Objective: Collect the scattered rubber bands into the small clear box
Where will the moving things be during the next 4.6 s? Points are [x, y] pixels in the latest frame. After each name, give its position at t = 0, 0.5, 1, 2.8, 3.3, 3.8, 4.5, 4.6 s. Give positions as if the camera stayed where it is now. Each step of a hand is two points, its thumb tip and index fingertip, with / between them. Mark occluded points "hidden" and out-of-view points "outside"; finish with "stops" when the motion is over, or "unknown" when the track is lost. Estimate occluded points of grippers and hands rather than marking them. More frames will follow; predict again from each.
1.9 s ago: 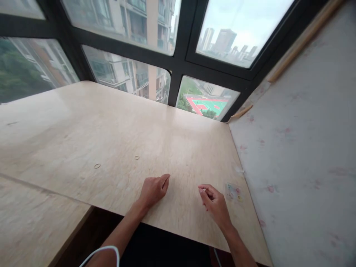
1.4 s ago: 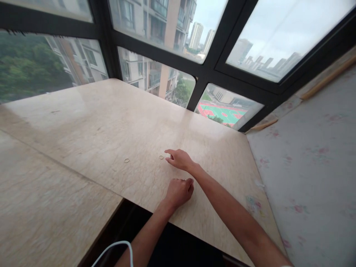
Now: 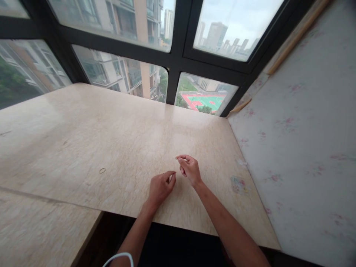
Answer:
small rubber band: [176, 158] [210, 172] [254, 187] hidden hidden hidden hidden hidden
small rubber band: [102, 171] [102, 171] [102, 171] [105, 171] [108, 173] [125, 173] [197, 162] [204, 164]
left hand: [173, 175]/[175, 174] [174, 174]/[174, 173] [176, 174]/[174, 173] [104, 172]/[103, 173] [106, 176]/[104, 178] [126, 172]/[122, 175] [201, 163]/[192, 169] [207, 164]/[200, 169]
right hand: [178, 157]/[177, 159] [214, 173]/[211, 173] [259, 189]/[255, 189] unknown

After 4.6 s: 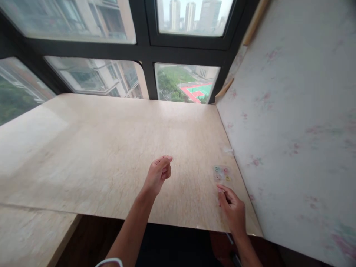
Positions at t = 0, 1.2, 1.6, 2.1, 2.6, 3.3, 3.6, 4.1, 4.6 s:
clear plastic lid with white label: [227, 150] [227, 150] [227, 150] [224, 150] [206, 154] [201, 165] [200, 164] [212, 169] [223, 173]
left hand: [172, 158]/[167, 165] [203, 166]/[203, 162] [188, 164]/[190, 163] [187, 163]/[190, 162] [194, 166]/[188, 149] [198, 173]/[192, 152] [199, 174]/[190, 151] [208, 178]/[203, 155] [222, 181]/[223, 162]
right hand: [220, 191]/[217, 186] [221, 191]/[216, 187] [228, 161]/[228, 154] [222, 152]/[220, 154] [217, 150]/[217, 150] [210, 160]/[213, 151] [203, 172]/[204, 152] [218, 174]/[218, 156] [232, 180]/[235, 165]

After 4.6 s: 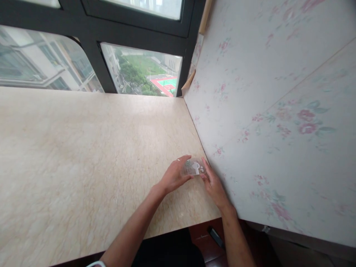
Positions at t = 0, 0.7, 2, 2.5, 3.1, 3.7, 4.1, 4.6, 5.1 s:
left hand: [193, 176]/[192, 157] [192, 176]/[191, 156] [188, 169]/[184, 152] [192, 176]/[190, 157] [190, 176]/[189, 157] [190, 175]/[190, 158] [190, 177]/[188, 157] [149, 186]/[152, 176] [114, 191]/[119, 184]
right hand: [202, 173]/[203, 158] [200, 173]/[199, 159] [197, 174]/[202, 155] [199, 174]/[202, 158] [198, 173]/[201, 158] [198, 172]/[198, 159] [198, 173]/[197, 160] [162, 199]/[156, 192] [144, 193]/[151, 205]

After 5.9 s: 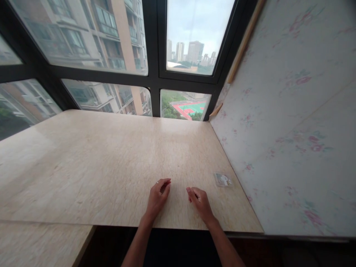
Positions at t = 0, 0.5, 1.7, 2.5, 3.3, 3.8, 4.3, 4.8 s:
small clear plastic box: [222, 180] [221, 180] [166, 177] [164, 176] [164, 178] stops
clear plastic lid with white label: [222, 179] [222, 178] [166, 174] stops
left hand: [169, 185]/[171, 181] [171, 184]/[171, 181] [161, 180]/[156, 169] [165, 180]/[157, 168] [164, 181]/[159, 170] [163, 181]/[156, 168] [166, 183]/[157, 168] [167, 185]/[159, 168]
right hand: [189, 189]/[191, 201] [221, 182]/[219, 179] [167, 184]/[167, 165] [165, 177]/[158, 168] unknown

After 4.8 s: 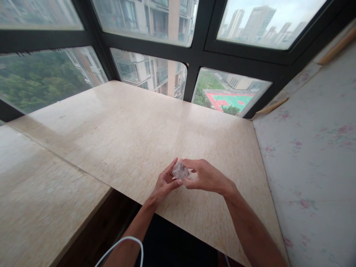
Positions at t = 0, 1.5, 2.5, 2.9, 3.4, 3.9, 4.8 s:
small clear plastic box: [180, 171] [126, 145] [225, 191] [257, 202] [255, 201] [256, 207] [256, 207]
clear plastic lid with white label: [181, 167] hidden [271, 190] [257, 177] [258, 177] [259, 176] [254, 176]
bunch of colored rubber bands: hidden hidden [133, 145] [133, 145] [133, 145] [133, 145] [140, 142]
left hand: [181, 181]/[177, 158] [133, 147]/[128, 139] [227, 202]/[218, 173] [255, 217]/[248, 189] [252, 213]/[247, 187] [244, 211]/[242, 184] [144, 140]/[141, 142]
right hand: [185, 180]/[179, 175] [218, 204]/[210, 183] [284, 193]/[272, 186] [272, 178]/[262, 170] [274, 181]/[255, 173] [282, 202]/[271, 185] [241, 217]/[233, 206]

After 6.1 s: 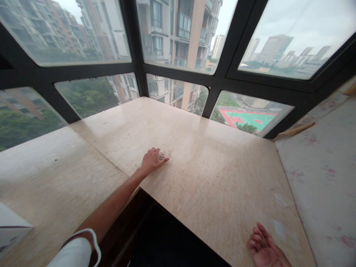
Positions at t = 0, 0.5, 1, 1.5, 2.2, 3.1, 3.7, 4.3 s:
bunch of colored rubber bands: [164, 156] [170, 159] [167, 159] [167, 159] [167, 157] [172, 162] stops
left hand: [167, 157]/[160, 152] [165, 151]/[168, 149] [159, 150]/[158, 147] [151, 151]/[152, 148] [163, 160]/[165, 152] [173, 166]/[172, 159] [154, 154]/[155, 151] [165, 157]/[166, 152]
right hand: [268, 237]/[260, 225] [268, 237]/[261, 226] [200, 224]/[196, 210] [188, 185]/[181, 183] [168, 165]/[168, 156] [173, 157]/[170, 156] [193, 153]/[190, 150] [198, 154]/[196, 151]

